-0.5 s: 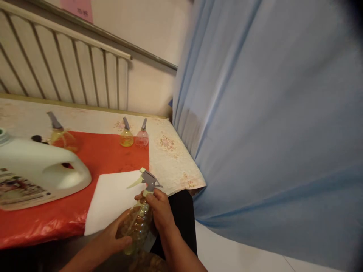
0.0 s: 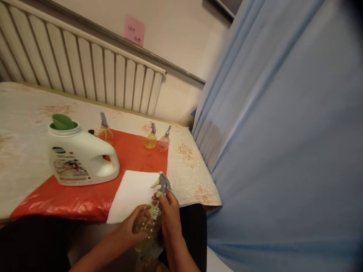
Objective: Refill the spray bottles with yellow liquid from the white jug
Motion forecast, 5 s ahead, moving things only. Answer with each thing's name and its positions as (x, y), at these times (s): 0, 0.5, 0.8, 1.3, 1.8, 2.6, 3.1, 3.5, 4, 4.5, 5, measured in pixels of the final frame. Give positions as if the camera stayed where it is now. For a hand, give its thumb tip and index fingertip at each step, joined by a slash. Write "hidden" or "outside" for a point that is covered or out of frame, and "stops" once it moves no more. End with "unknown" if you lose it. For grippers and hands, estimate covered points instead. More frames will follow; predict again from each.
translucent yellow-green bottle: (149, 227) (145, 233) (143, 233) (142, 231) (144, 230) (144, 231) (142, 227) (136, 217) (127, 195) (133, 175) (133, 178)
grey and light green spray head with tube: (163, 183) (160, 186) (154, 187) (153, 187) (155, 189) (157, 190) (172, 182) (190, 178) (190, 179) (162, 162) (141, 155)
left hand: (150, 232)/(152, 208) (146, 239)/(156, 209) (147, 239)/(154, 213) (146, 240)/(151, 212) (141, 240)/(149, 209) (142, 241)/(148, 211) (136, 243)/(143, 212) (129, 236)/(135, 208) (129, 203)/(123, 186) (132, 182)/(133, 168) (128, 188)/(132, 169)
right hand: (160, 194)/(157, 192) (156, 196)/(157, 191) (156, 198)/(154, 192) (154, 199)/(154, 190) (151, 202)/(153, 193) (153, 201)/(156, 190) (169, 192)/(171, 184) (186, 184)/(189, 182) (187, 184)/(190, 182) (165, 170)/(168, 171) (149, 159)/(151, 161)

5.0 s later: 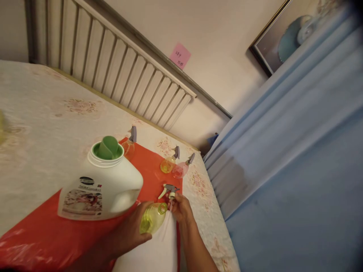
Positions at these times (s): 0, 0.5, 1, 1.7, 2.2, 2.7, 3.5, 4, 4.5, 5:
translucent yellow-green bottle: (153, 218) (153, 219) (152, 221) (150, 223) (152, 220) (137, 211) (113, 195) (104, 191) stops
grey and light green spray head with tube: (170, 190) (166, 194) (150, 198) (150, 198) (150, 198) (150, 198) hidden hidden hidden hidden
white jug with green spout: (102, 187) (102, 187) (102, 187) (73, 186) (122, 137) (182, 164) (169, 190) (165, 195) stops
right hand: (173, 192)/(172, 194) (173, 196)/(176, 197) (141, 192)/(140, 180) (97, 206)/(104, 190) (147, 142)/(152, 148) (210, 159)/(209, 165) (180, 182)/(185, 178) (175, 182)/(170, 180) (171, 182)/(161, 178) (172, 180)/(163, 179)

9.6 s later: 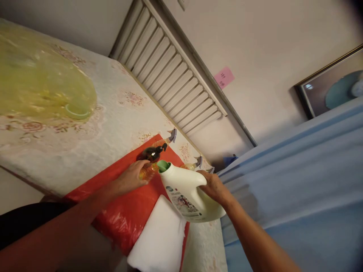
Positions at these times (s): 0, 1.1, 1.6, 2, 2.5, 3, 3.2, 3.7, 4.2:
translucent yellow-green bottle: (147, 172) hidden (160, 229) (165, 226) (170, 222) (175, 214) stops
grey and light green spray head with tube: hidden (185, 197) (185, 197) (185, 197) (185, 197) (188, 192) (211, 191) (253, 210) (206, 211)
white jug with green spout: (190, 193) hidden (166, 171) (156, 172) stops

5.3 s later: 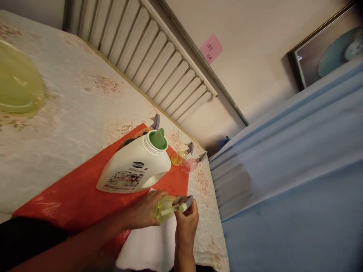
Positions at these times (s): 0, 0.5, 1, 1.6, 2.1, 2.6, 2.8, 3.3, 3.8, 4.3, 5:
translucent yellow-green bottle: (164, 209) (165, 208) (165, 208) (166, 209) (166, 208) (165, 209) (165, 208) (167, 212) (171, 217) stops
grey and light green spray head with tube: (186, 203) (189, 206) (189, 205) (187, 203) (187, 203) (185, 197) (185, 199) (190, 205) (198, 210) (194, 207) (197, 204)
left hand: (157, 221)/(170, 200) (156, 222)/(169, 197) (157, 222)/(169, 198) (157, 223)/(169, 196) (157, 223)/(169, 195) (157, 223)/(171, 196) (157, 223)/(171, 196) (158, 225)/(172, 198) (161, 230)/(176, 204) (169, 229)/(170, 201) (169, 229)/(170, 200)
right hand: (175, 206)/(180, 201) (179, 205)/(182, 194) (179, 206)/(181, 196) (178, 206)/(180, 198) (180, 207)/(183, 195) (175, 204)/(180, 191) (177, 205)/(180, 194) (184, 212)/(184, 201) (193, 220)/(196, 218) (192, 218)/(195, 214) (197, 216)/(196, 207)

